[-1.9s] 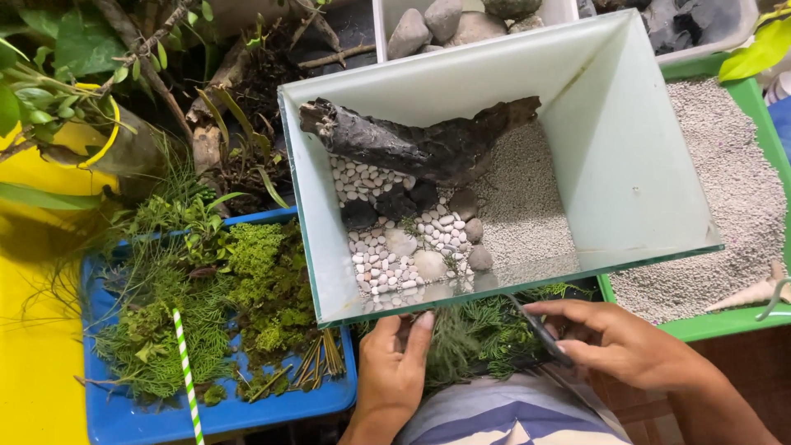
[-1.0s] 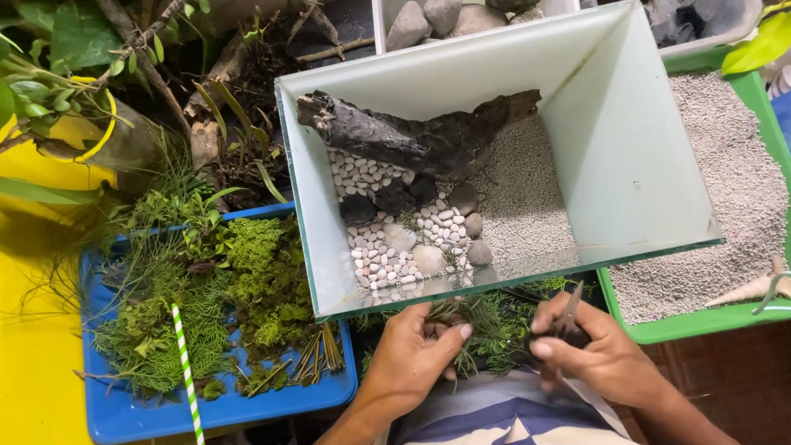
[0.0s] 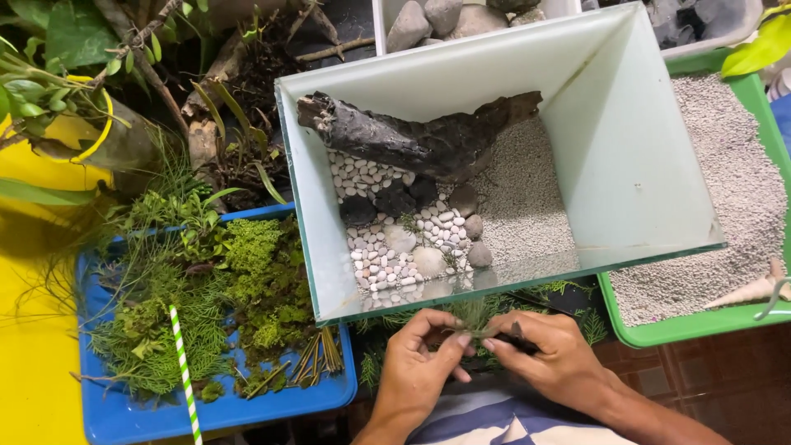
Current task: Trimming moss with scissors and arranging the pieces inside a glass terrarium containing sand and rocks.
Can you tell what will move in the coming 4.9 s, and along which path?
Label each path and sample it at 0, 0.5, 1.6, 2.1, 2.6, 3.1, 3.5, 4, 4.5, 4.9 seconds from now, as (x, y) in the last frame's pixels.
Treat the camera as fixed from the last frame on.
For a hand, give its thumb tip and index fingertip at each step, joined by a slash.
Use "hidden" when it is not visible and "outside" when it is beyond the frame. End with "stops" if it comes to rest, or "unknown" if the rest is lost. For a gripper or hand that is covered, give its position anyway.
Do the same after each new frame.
black-handled scissors: (517, 337) (522, 336) (518, 372) (513, 338) (516, 335) (534, 361) (527, 369) stops
green moss sprig: (473, 326) (457, 335) (442, 328) (454, 331) (437, 328) (425, 348) (426, 350) (428, 350) (428, 337) (428, 339)
left hand: (468, 339)/(462, 331) (455, 342)/(446, 338) (438, 326)/(438, 319) (463, 341)/(456, 324) (449, 333)/(439, 320) (454, 344)/(434, 315) (461, 345)/(438, 315) (461, 346)/(443, 321) (456, 337)/(454, 314) (456, 339)/(454, 316)
right hand: (488, 344)/(487, 339) (488, 344)/(492, 346) (530, 376)/(494, 349) (499, 344)/(507, 307) (504, 347)/(506, 307) (542, 385)/(517, 334) (540, 385)/(508, 344) (535, 380)/(510, 348) (532, 384)/(507, 354) (527, 388)/(507, 351)

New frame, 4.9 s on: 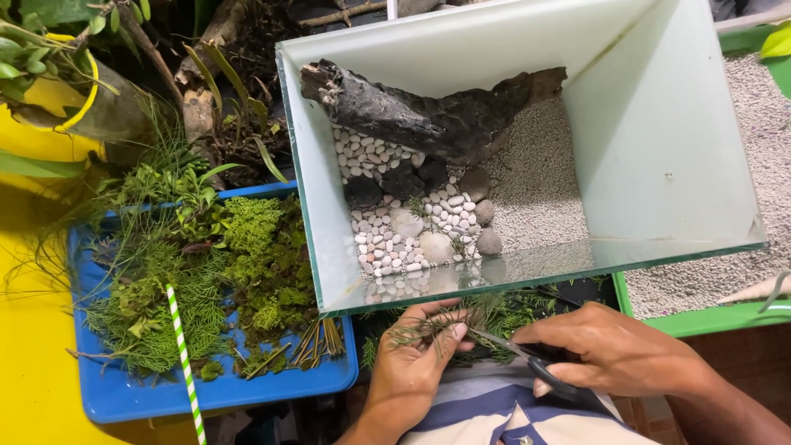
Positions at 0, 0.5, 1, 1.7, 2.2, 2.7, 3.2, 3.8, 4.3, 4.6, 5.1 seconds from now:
black-handled scissors: (531, 361) (550, 358) (541, 369) (540, 363) (551, 361) (527, 351) (526, 352) (535, 361) (513, 363) (512, 354) (547, 356)
green moss sprig: (433, 328) (432, 332) (428, 344) (430, 342) (432, 315) (436, 322) (441, 320) (456, 321) (468, 318) stops
left hand: (462, 329)/(460, 305) (449, 335)/(457, 313) (456, 338)/(455, 316) (455, 338)/(457, 318) (455, 321)/(460, 319) (457, 324)/(464, 314) (456, 323)/(464, 314) (471, 336)/(458, 322) (483, 341)/(459, 322) (481, 348)/(463, 325) (476, 334)/(463, 329)
right hand: (534, 382)/(513, 343) (536, 374)/(515, 333) (542, 403)/(510, 366) (539, 394)/(515, 356) (545, 395)/(523, 346) (527, 384)/(503, 340) (522, 384)/(502, 339) (529, 397)/(509, 334) (510, 401)/(493, 341) (508, 394)/(490, 338) (529, 392)/(517, 342)

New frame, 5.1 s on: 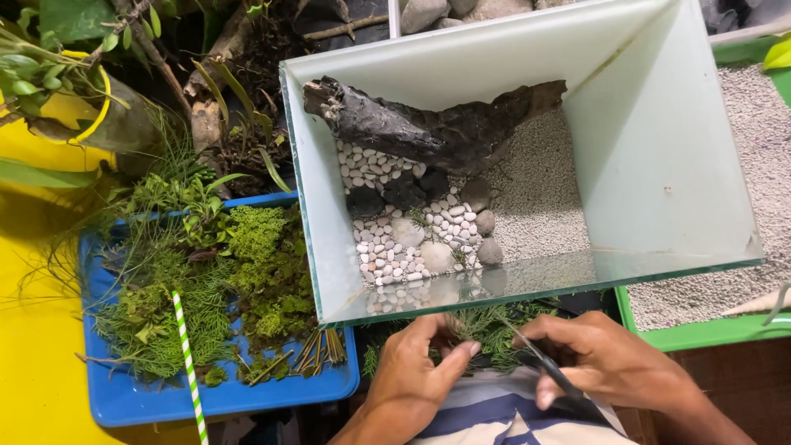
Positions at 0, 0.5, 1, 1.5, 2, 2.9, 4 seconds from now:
black-handled scissors: (548, 366) (546, 365) (539, 357) (560, 394) (528, 378) (526, 361) (539, 385)
green moss sprig: (472, 329) (490, 341) (489, 341) (461, 331) (484, 333) (491, 341) (505, 355)
left hand: (476, 343)/(463, 338) (481, 350)/(491, 337) (482, 351)/(494, 337) (462, 335)/(450, 325) (479, 342)/(470, 333) (489, 340)/(477, 331) (508, 367)/(498, 350)
right hand: (529, 403)/(517, 352) (536, 413)/(517, 351) (522, 395)/(516, 351) (543, 425)/(519, 373) (501, 420)/(480, 344) (490, 393)/(501, 336) (509, 425)/(502, 337)

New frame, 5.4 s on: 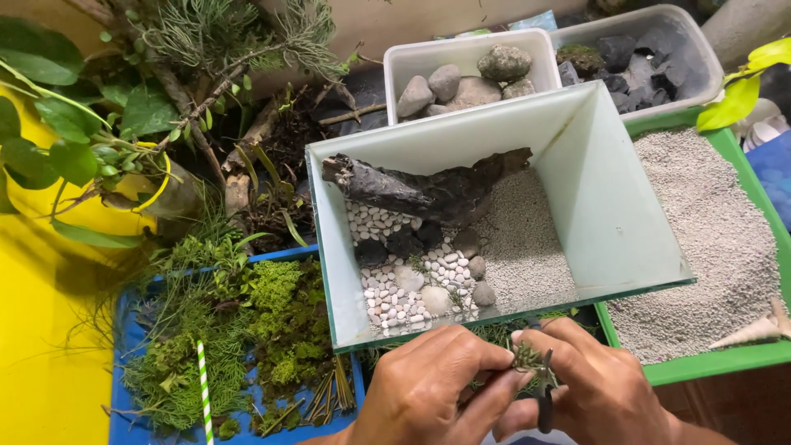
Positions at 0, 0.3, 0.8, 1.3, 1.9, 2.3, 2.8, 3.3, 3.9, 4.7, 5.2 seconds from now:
black-handled scissors: (545, 398) (541, 401) (573, 378) (546, 360) (556, 405) (536, 400) (510, 358) (506, 361) (503, 354) stops
green moss sprig: (525, 358) (531, 356) (490, 295) (484, 291) (533, 381) (492, 355) (459, 230) (464, 226) (448, 230) (430, 231) (422, 229)
left hand: (524, 370)/(509, 361) (532, 367)/(517, 358) (492, 308)/(499, 300) (488, 303)/(505, 297) (527, 383)/(536, 380) (484, 359)/(499, 350) (453, 250)/(456, 247) (458, 242)/(461, 239) (448, 246)/(455, 224) (434, 238)/(443, 228) (427, 238)/(434, 234)
right hand: (541, 376)/(525, 339) (525, 370)/(518, 348) (578, 426)/(520, 377) (537, 407)/(493, 370) (530, 432)/(510, 415) (516, 424)/(522, 397) (523, 388)/(514, 355) (525, 381)/(504, 343) (547, 347)/(551, 338) (553, 349)/(546, 331) (582, 363)/(566, 336)

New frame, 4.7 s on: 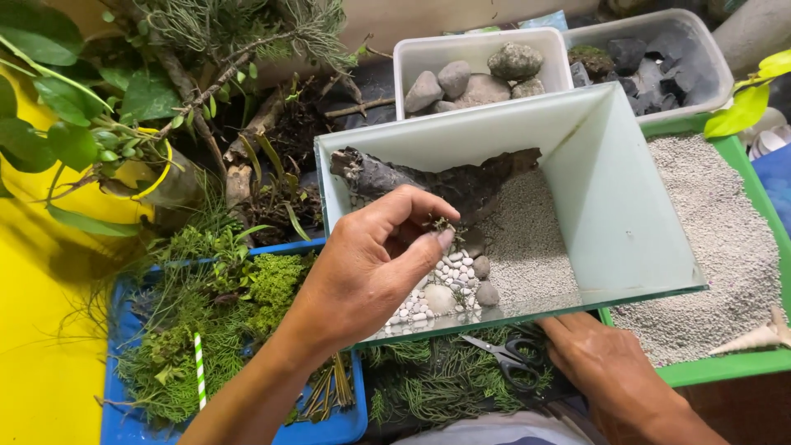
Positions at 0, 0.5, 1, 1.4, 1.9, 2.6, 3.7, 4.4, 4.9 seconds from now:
green moss sprig: (445, 229) (435, 226) (448, 228) (455, 231) (436, 212) (439, 214) (423, 240) hidden hidden
metal tweezers: hidden (561, 337) (641, 419) (566, 197) (503, 123) (481, 199) (486, 245) hidden hidden
left hand: (449, 237)/(458, 226) (440, 236)/(447, 232) (445, 236)/(462, 226) (447, 235)/(465, 218) (431, 215)/(445, 202) (432, 216)/(446, 205) (421, 228)/(428, 203) (407, 285)/(410, 295) (394, 293)/(407, 305)
right hand: (554, 350)/(548, 332) (584, 365)/(568, 338) (671, 409)/(653, 408) (621, 218)/(590, 190) (530, 123)/(532, 126) (519, 197)/(543, 190) (526, 219)/(539, 232) (485, 245)/(508, 249) (477, 249)/(502, 251)

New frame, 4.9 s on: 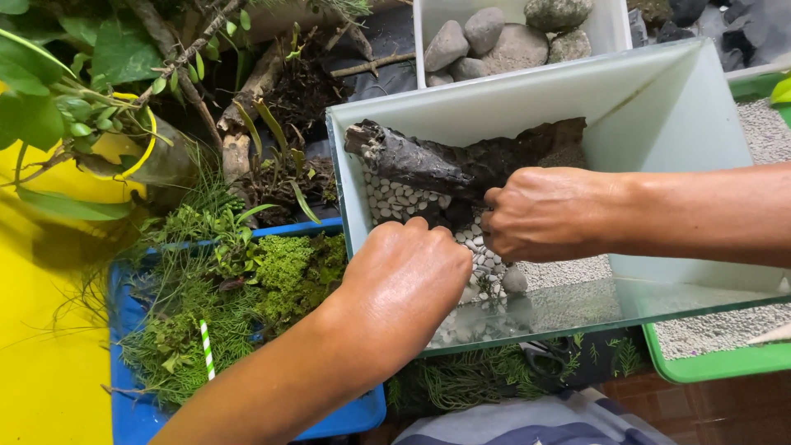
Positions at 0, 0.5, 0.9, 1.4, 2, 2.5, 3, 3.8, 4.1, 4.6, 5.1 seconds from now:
left hand: (416, 285)/(431, 298) (418, 299)/(437, 311) (416, 293)/(430, 315) (446, 304)/(446, 316) (442, 308)/(443, 316) (443, 307)/(443, 316) (437, 308)/(439, 318) (439, 308)/(442, 321) (440, 313)/(443, 321) (441, 325)/(445, 326) (446, 313)/(448, 321)
right hand: (506, 233)/(534, 236) (512, 236)/(547, 238) (510, 238)/(546, 239) (522, 231)/(546, 236) (524, 235)/(544, 240) (527, 235)/(544, 240) (524, 233)/(548, 240) (511, 246)/(531, 244) (506, 248)/(529, 247) (514, 247)/(532, 249) (514, 250)/(532, 255)

